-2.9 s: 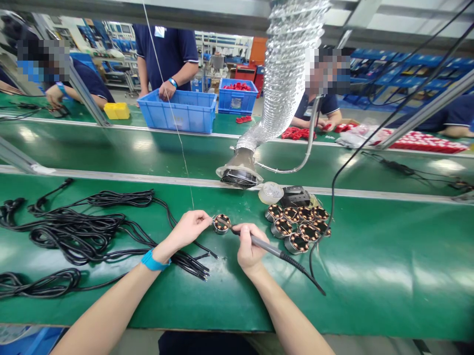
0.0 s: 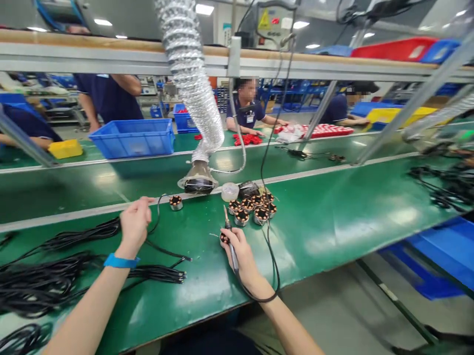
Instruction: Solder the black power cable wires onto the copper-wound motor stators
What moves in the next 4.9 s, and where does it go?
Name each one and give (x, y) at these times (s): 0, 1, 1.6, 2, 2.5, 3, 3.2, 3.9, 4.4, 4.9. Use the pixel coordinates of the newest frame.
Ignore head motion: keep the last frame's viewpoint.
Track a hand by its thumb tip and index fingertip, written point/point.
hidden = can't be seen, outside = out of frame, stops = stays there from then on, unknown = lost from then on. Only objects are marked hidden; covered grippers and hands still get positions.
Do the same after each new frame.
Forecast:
soldering iron: (232, 247) (200, 232) (200, 232) (200, 232) (202, 232) (195, 226) (192, 222) (189, 223) (183, 228) (186, 226)
solder wire: (124, 198) (150, 205) (151, 209) (156, 202) (153, 212) (149, 202) (149, 202) (148, 201) (151, 204) (150, 204)
copper-wound motor stator: (225, 238) (190, 229) (189, 230) (189, 230) (189, 230) (182, 225) (180, 225) stops
left hand: (150, 199)/(157, 206) (184, 222)/(184, 234) (179, 221)/(181, 227) (183, 218)/(185, 228) (185, 254)/(181, 255) (171, 225)/(175, 224) (171, 224)/(175, 225) (172, 221)/(175, 226) (177, 229)/(177, 234) (175, 225)/(174, 230)
right hand: (228, 243)/(221, 230) (192, 236)/(188, 222) (192, 237)/(188, 222) (191, 237)/(188, 222) (192, 237)/(190, 221) (187, 231)/(182, 215) (181, 225)/(179, 210) (177, 223)/(179, 211) (177, 224)/(172, 214) (181, 223)/(176, 214)

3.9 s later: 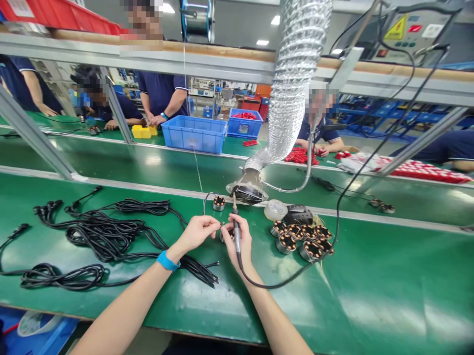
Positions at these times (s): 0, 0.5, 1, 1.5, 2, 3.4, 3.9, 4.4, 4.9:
soldering iron: (236, 233) (231, 237) (233, 236) (254, 239) (254, 238) (234, 235) (233, 235) (263, 242) (261, 242)
left hand: (221, 224)/(220, 230) (222, 234)/(219, 238) (221, 230)/(217, 234) (216, 225)/(215, 228) (216, 225)/(215, 228) (220, 226)/(218, 232) stops
right hand: (225, 228)/(229, 217) (225, 230)/(224, 219) (228, 229)/(226, 219) (242, 229)/(236, 229) (240, 229)/(234, 230) (226, 226)/(223, 214) (226, 229)/(222, 218) (249, 229)/(240, 232) (246, 229)/(237, 235)

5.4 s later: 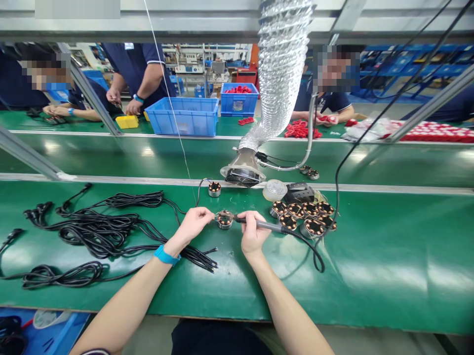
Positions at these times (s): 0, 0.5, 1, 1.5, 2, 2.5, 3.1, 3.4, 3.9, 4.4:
soldering iron: (262, 225) (255, 223) (229, 219) (229, 220) (231, 224) (233, 223) (256, 237) (253, 235) (261, 232) (263, 232)
solder wire: (193, 192) (193, 192) (196, 171) (196, 175) (195, 184) (194, 189) stops
right hand: (249, 213)/(239, 218) (245, 211)/(235, 213) (218, 212)/(217, 200) (216, 216)/(217, 203) (221, 217)/(219, 206) (225, 218)/(224, 205) (240, 222)/(230, 228) (237, 220)/(227, 226) (247, 217)/(236, 222) (248, 217)/(238, 221)

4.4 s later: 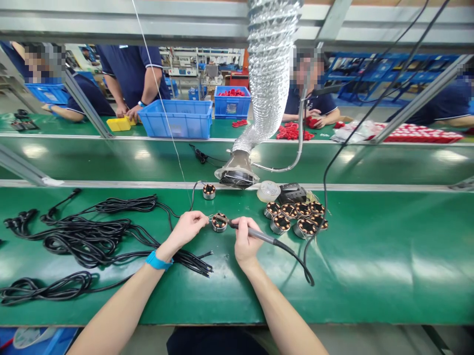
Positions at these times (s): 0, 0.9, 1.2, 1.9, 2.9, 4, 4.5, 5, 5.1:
soldering iron: (257, 234) (262, 236) (263, 234) (292, 257) hidden hidden hidden hidden (281, 254)
solder wire: (188, 195) (190, 196) (190, 195) (209, 152) hidden hidden hidden hidden hidden
copper-wound motor stator: (219, 222) (219, 222) (219, 222) (222, 220) (214, 150) (186, 157) stops
bundled black power cable: (127, 205) (127, 205) (127, 205) (127, 205) (127, 205) (108, 135) (110, 146) stops
bundled black power cable: hidden hidden hidden hidden hidden hidden (114, 229) (110, 217) (117, 196)
left hand: (209, 219)/(207, 225) (214, 219)/(211, 221) (214, 217)/(211, 221) (227, 230)/(221, 215) (221, 162)/(216, 154) (104, 149)/(109, 142) (124, 210)/(130, 209) (90, 222)/(104, 214) (97, 208)/(107, 198)
right hand: (242, 219)/(232, 224) (248, 219)/(237, 223) (252, 218)/(240, 220) (285, 238)/(285, 229) unknown

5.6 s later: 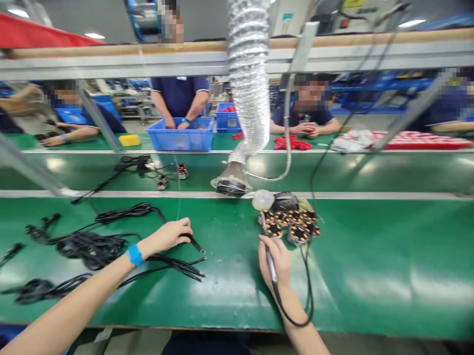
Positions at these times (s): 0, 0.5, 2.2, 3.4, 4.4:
soldering iron: (270, 262) (273, 248) (236, 237) (238, 234) (229, 224)
solder wire: (179, 197) (179, 197) (179, 197) (179, 197) (197, 201)
copper-wound motor stator: (273, 230) (283, 235) (230, 233) (229, 229) (216, 230)
bundled black power cable: (124, 213) (133, 222) hidden (132, 220) (130, 219)
left hand: (191, 238)/(193, 237) (215, 244)/(209, 245) unknown
right hand: (265, 244)/(261, 237) (275, 240)/(271, 224) (221, 244)/(227, 222) (228, 233)/(228, 219) (220, 220)/(221, 210)

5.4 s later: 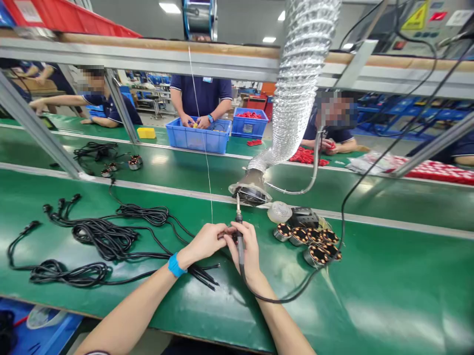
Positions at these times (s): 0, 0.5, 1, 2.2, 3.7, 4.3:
soldering iron: (240, 243) (240, 238) hidden (262, 249) (253, 241) (239, 237)
solder wire: (212, 207) (212, 186) hidden (206, 204) stops
left hand: (226, 238)/(229, 239) (229, 236)/(230, 232) (227, 232)/(226, 232) (223, 226)/(222, 230) (224, 226)/(222, 230) (226, 228)/(225, 234)

